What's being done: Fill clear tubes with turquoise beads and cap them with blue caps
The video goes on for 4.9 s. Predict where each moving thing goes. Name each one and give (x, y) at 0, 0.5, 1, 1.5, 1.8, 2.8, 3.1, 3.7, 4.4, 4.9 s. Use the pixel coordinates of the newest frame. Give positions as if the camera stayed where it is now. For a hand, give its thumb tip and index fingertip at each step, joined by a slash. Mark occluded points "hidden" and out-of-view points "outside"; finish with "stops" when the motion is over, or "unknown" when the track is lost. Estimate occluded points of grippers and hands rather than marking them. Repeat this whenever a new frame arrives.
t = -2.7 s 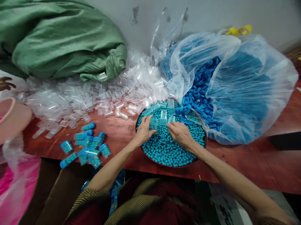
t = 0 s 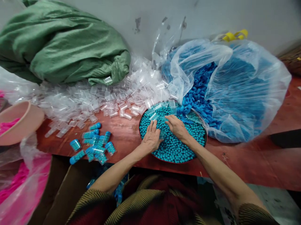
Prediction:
bunch of clear tubes: (159, 134) (163, 136) (162, 137) (164, 136) (163, 137) (161, 134) (161, 132) (155, 128) (155, 126) (162, 126)
left hand: (161, 139)/(160, 134) (162, 144)/(163, 132) (162, 143)/(163, 134) (162, 143)/(164, 126) (162, 144)/(163, 131) unknown
right hand: (165, 122)/(162, 119) (169, 128)/(167, 124) (171, 119)/(170, 118) (165, 128)/(162, 129) (151, 116)/(154, 113) (159, 126)/(158, 118) (163, 134)/(160, 127) (162, 138)/(160, 132) (179, 114)/(175, 118) unknown

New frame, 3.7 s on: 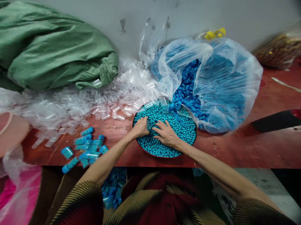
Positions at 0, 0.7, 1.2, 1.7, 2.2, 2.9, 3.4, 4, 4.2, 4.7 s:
clear plastic tube: hidden hidden hidden hidden hidden (154, 128) (159, 129) (162, 128) (161, 128) (157, 127)
blue cap: hidden hidden hidden hidden hidden (171, 117) (169, 125) (173, 122) (174, 124) (163, 124)
bunch of clear tubes: (149, 126) (149, 124) (155, 123) (156, 124) (158, 122) hidden hidden hidden hidden hidden
left hand: (147, 132)/(147, 117) (150, 131)/(148, 118) (160, 129)/(154, 114) (165, 128)/(160, 114) (165, 132)/(158, 114) (155, 131)/(154, 125) (161, 130)/(160, 126) (163, 130)/(162, 127) (163, 130)/(162, 127) (157, 128)/(157, 127)
right hand: (156, 135)/(154, 130) (171, 111)/(168, 114) unknown

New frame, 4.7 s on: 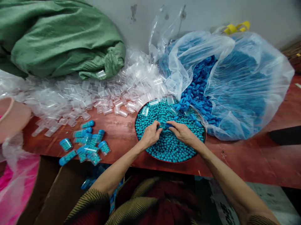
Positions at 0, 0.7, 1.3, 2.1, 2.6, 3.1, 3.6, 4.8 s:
clear plastic tube: (161, 127) (161, 130) (161, 135) (160, 138) (159, 138) (163, 138) (165, 146) (110, 135)
blue cap: (168, 125) (162, 126) (163, 131) (162, 134) (160, 131) (164, 133) (165, 136) (110, 130)
left hand: (161, 129)/(161, 127) (165, 132)/(164, 124) (166, 134)/(167, 126) (165, 136)/(164, 131) (161, 130)/(158, 127) (167, 138)/(165, 127) (168, 140)/(168, 134) (160, 126)/(160, 121)
right hand: (169, 128)/(164, 123) (170, 130)/(164, 127) (170, 136)/(163, 134) (168, 138)/(164, 137) (173, 131)/(173, 127) (165, 143)/(163, 129) (159, 148)/(164, 131) (174, 121)/(176, 118)

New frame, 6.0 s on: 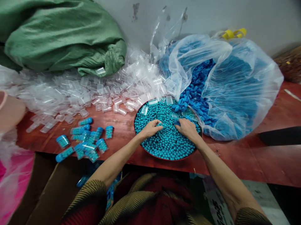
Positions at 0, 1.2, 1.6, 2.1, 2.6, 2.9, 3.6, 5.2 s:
clear plastic tube: (159, 126) (158, 128) (159, 128) (162, 129) (161, 130) (162, 131) (160, 134) (114, 131)
blue cap: (177, 123) (171, 126) (168, 127) (164, 126) (164, 126) (164, 128) (163, 130) (116, 127)
left hand: (163, 127)/(162, 125) (162, 129)/(161, 127) (161, 129)/(161, 126) (165, 131)/(164, 121) (166, 133)/(165, 122) (165, 133)/(165, 122) (165, 133)/(164, 128) (117, 129)/(116, 123)
right hand: (176, 125)/(178, 124) (174, 130)/(170, 125) (173, 130)/(169, 128) (169, 128)/(167, 127) (169, 132)/(165, 127) (169, 133)/(164, 128) (169, 134)/(167, 124) (174, 126)/(172, 123)

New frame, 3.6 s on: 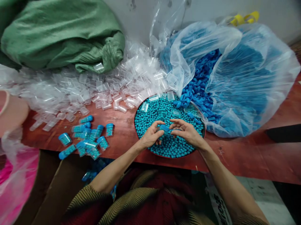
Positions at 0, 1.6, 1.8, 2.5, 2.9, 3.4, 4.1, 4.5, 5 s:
clear plastic tube: (161, 132) (114, 129) (113, 130) (111, 134) stops
clear plastic tube: hidden (161, 118) (161, 118) (159, 119) (161, 121) (161, 125) (160, 128) (159, 130) (157, 131)
blue cap: (164, 128) (115, 125) (115, 126) (113, 129) stops
blue cap: hidden (190, 115) (190, 115) (174, 130) (165, 120) (164, 121) (163, 125) (162, 126) (159, 125)
left hand: (166, 131)/(165, 125) (117, 127)/(116, 121) (124, 123)/(124, 120) (161, 121)/(162, 119) (161, 122)/(161, 121) (164, 125)/(164, 118) (164, 127)/(164, 121) (164, 130)/(162, 124) (160, 127)/(158, 122)
right hand: (171, 131)/(168, 122) (175, 123)/(174, 120) (188, 116)/(188, 114) (177, 132)/(177, 133) (169, 123)/(165, 117) (169, 122)/(165, 120) (168, 129)/(164, 127) (169, 125)/(172, 117) (170, 127)/(168, 125)

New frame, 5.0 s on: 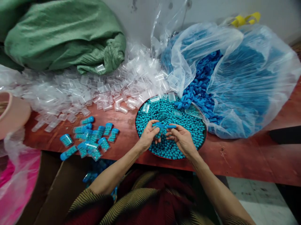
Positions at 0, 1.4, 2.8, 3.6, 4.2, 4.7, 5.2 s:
clear plastic tube: (158, 132) (120, 130) (117, 136) stops
clear plastic tube: hidden hidden (166, 128) (172, 127) (168, 126) (167, 131) (163, 129)
blue cap: (161, 126) (123, 126) (119, 131) stops
left hand: (162, 128)/(159, 123) (125, 128)/(123, 122) (168, 129)/(168, 123) (172, 129)/(171, 130) (171, 126)/(171, 127) (172, 130)/(169, 130) (168, 128)/(166, 129)
right hand: (171, 128)/(169, 126) (169, 131)/(167, 126) (169, 132)/(167, 123) (176, 115)/(172, 116) (178, 117)/(175, 114) (171, 132)/(169, 129) (175, 115)/(174, 115)

